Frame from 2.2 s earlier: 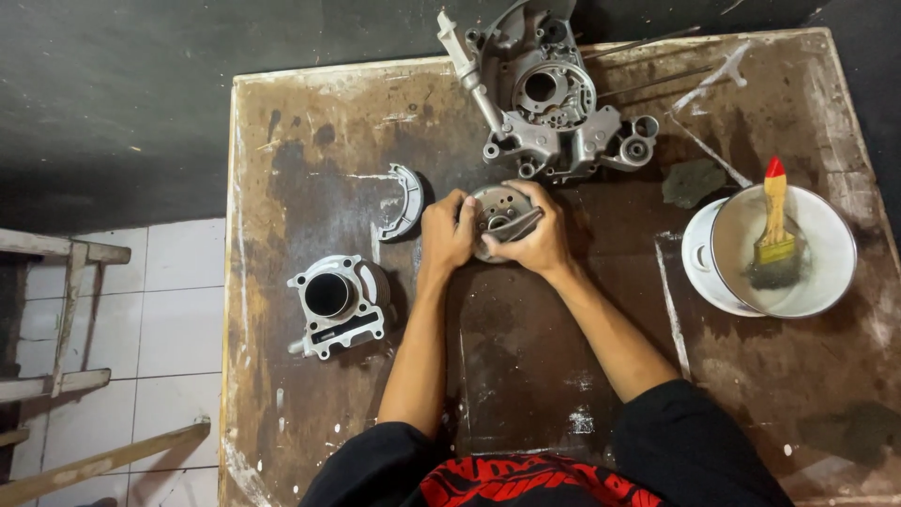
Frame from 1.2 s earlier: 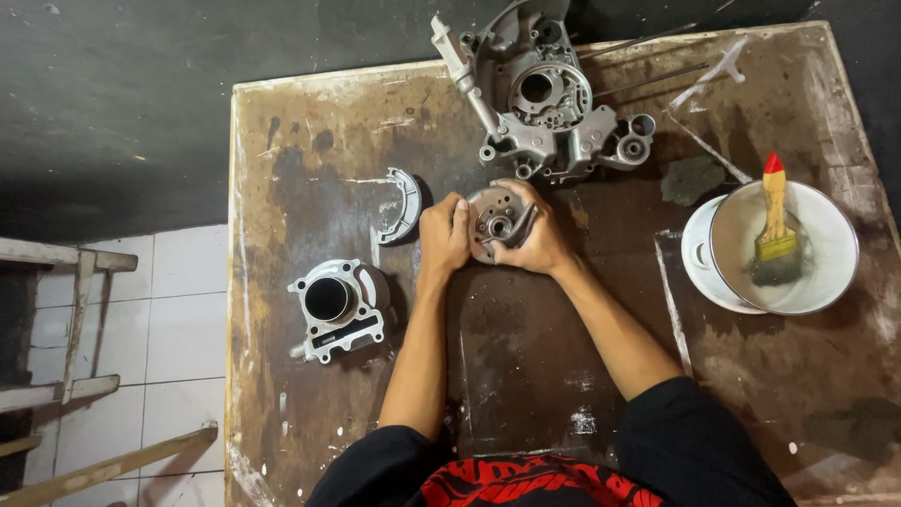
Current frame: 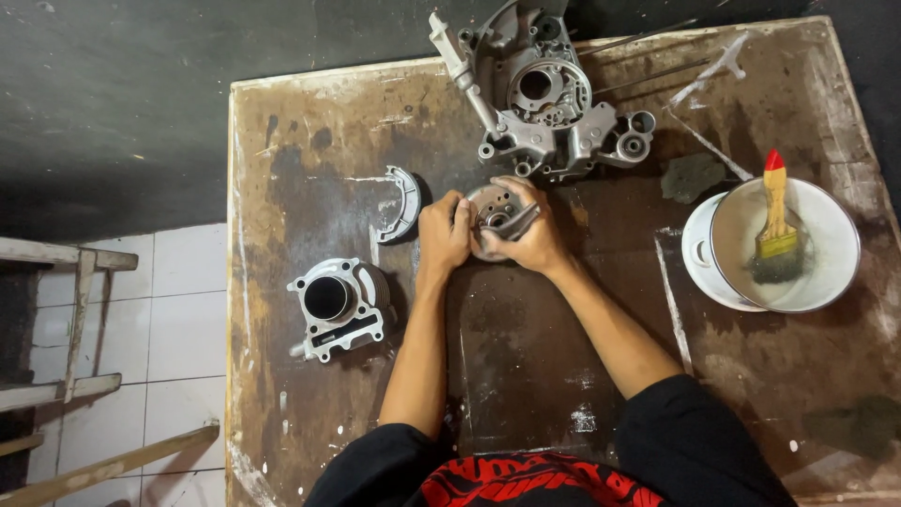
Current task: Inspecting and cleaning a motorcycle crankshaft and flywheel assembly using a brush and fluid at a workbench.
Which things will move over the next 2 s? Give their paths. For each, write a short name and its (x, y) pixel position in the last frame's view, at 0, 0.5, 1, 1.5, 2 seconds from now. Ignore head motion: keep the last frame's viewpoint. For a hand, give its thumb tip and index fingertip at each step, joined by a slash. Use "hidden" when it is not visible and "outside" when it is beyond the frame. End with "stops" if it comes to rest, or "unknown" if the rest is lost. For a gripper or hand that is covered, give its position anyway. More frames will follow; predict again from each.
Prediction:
left hand: (465, 199)/(466, 209) (465, 199)/(466, 210) (466, 200)/(467, 212) (466, 200)/(466, 212) (482, 209)/(471, 212)
right hand: (485, 234)/(501, 179) (495, 240)/(498, 183) (492, 244)/(497, 184) (491, 250)/(494, 184) (511, 245)/(514, 199)

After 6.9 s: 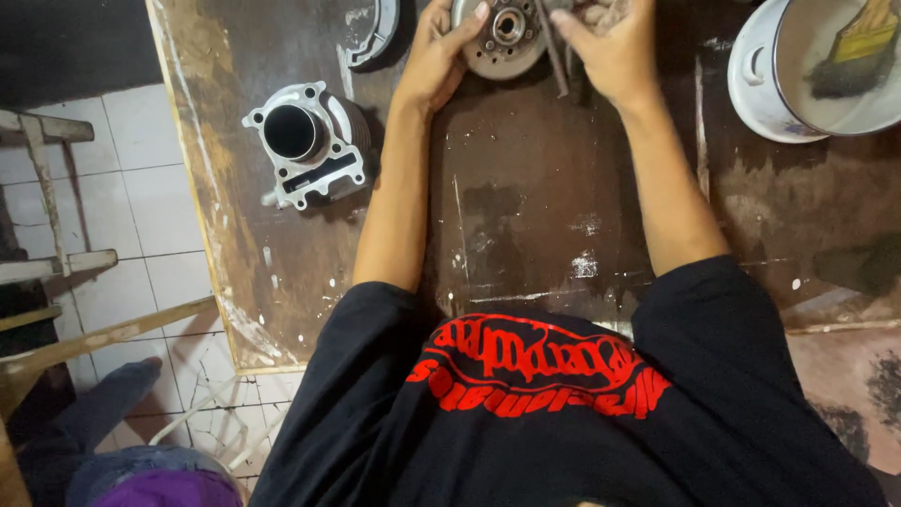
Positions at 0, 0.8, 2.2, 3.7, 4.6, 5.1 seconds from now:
round metal flywheel: (504, 28) (508, 29) (511, 31) (509, 46) (505, 45) (500, 43)
metal rod tool: (552, 49) (548, 45) (544, 73) (540, 72) (531, 52) (532, 55)
left hand: (483, 11)/outside (493, 20)/outside outside (485, 11)/outside (475, 10)/outside (474, 7)/outside
right hand: (556, 12)/outside (529, 17)/outside (534, 9)/outside (533, 43)/outside (516, 10)/(539, 11) (523, 41)/(528, 25)

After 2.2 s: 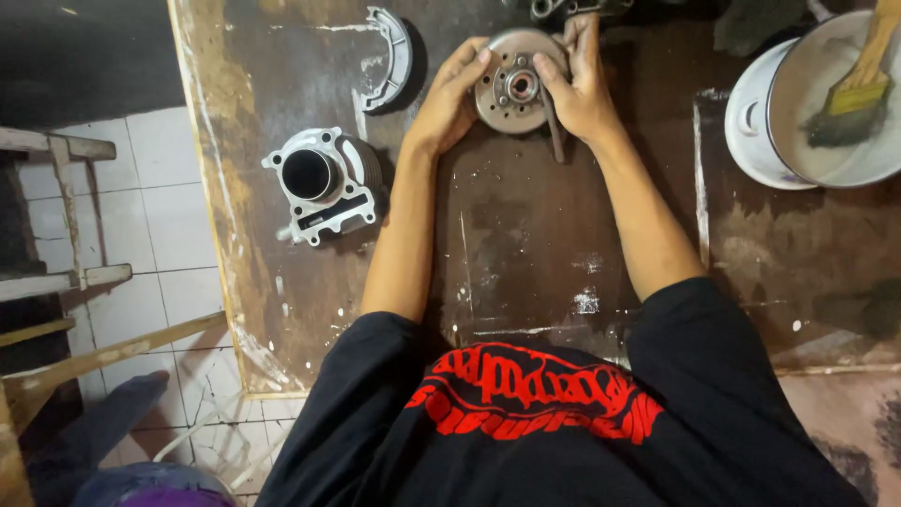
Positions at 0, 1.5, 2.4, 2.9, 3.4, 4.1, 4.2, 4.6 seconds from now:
metal rod tool: (550, 117) (547, 120) (538, 102) (539, 106) (538, 95) (549, 111) (549, 106) (538, 105)
left hand: (488, 51)/(503, 48) (497, 69)/(514, 56) (488, 67)/(505, 57) (487, 65)/(504, 53) (496, 73)/(508, 58) stops
right hand: (541, 61)/(563, 22) (540, 96)/(533, 55) (525, 64)/(546, 66) (531, 94)/(535, 79) (536, 87)/(551, 23) (538, 85)/(533, 55) (538, 94)/(533, 61) (533, 89)/(531, 60)

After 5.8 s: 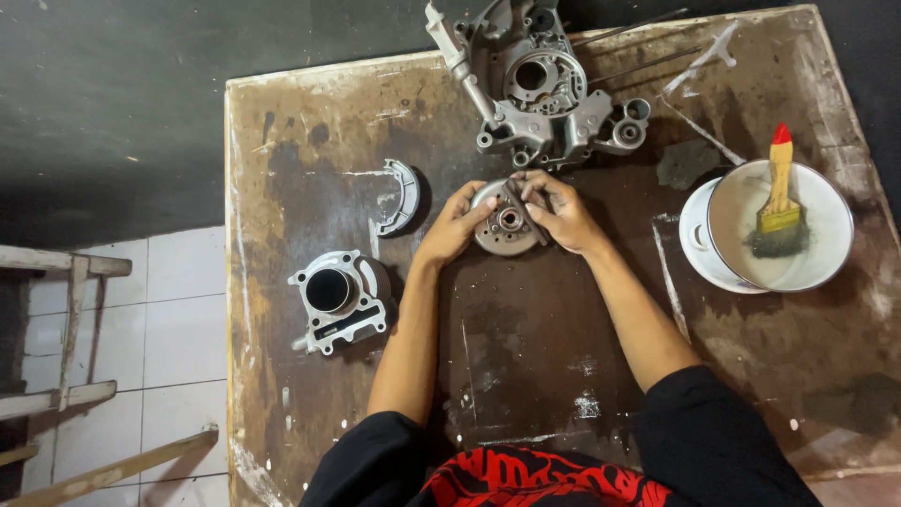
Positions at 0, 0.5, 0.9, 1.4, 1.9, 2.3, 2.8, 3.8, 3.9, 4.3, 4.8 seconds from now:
metal rod tool: (527, 213) (533, 223) (525, 210) (532, 218) (531, 222) (534, 233) (533, 235) (531, 237) (528, 233) (527, 226) (530, 234)
right hand: (523, 210)/(526, 204) (523, 219)/(530, 170) (522, 207)/(530, 172) (523, 211)/(516, 182) (525, 213)/(515, 180) (526, 228)/(515, 184) (526, 225)/(515, 184) (526, 231)/(513, 185) (526, 222)/(514, 184) (523, 213)/(514, 183) (525, 228)/(513, 184)

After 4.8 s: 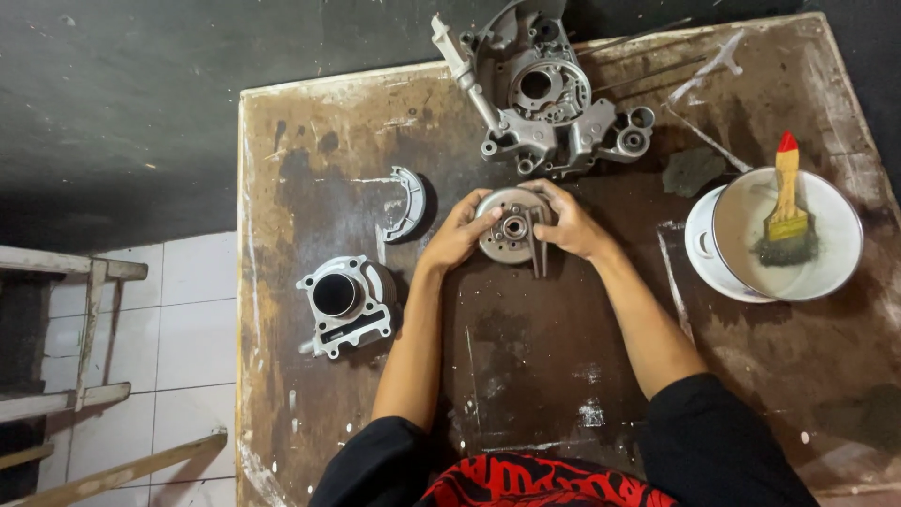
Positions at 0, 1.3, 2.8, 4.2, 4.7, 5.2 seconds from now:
right hand: (528, 236)/(517, 193) (529, 233)/(519, 191) (527, 228)/(519, 192) (524, 233)/(516, 191) (524, 207)/(534, 200) (536, 227)/(528, 211)

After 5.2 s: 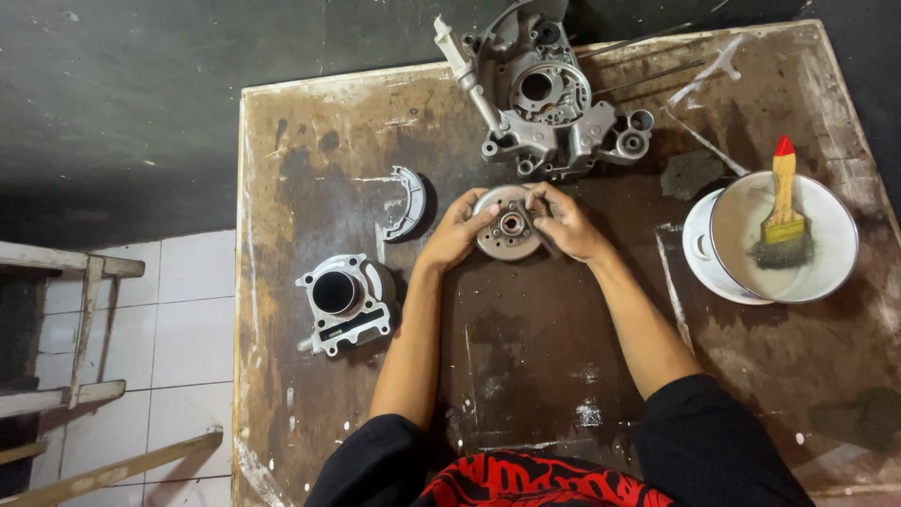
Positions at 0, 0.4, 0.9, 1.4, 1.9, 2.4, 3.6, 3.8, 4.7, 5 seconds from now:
metal rod tool: (541, 230) (545, 230) (528, 227) (529, 231) (527, 230) (526, 213) (527, 211) (527, 222) (520, 209) (526, 219)
right hand: (536, 226)/(529, 211) (542, 219)/(529, 212) (525, 223)/(519, 207) (526, 227)/(531, 205) (528, 226)/(534, 205) (525, 207)/(538, 195) (530, 222)/(546, 179) (533, 230)/(539, 182) (531, 218)/(532, 212) (530, 228)/(534, 221)

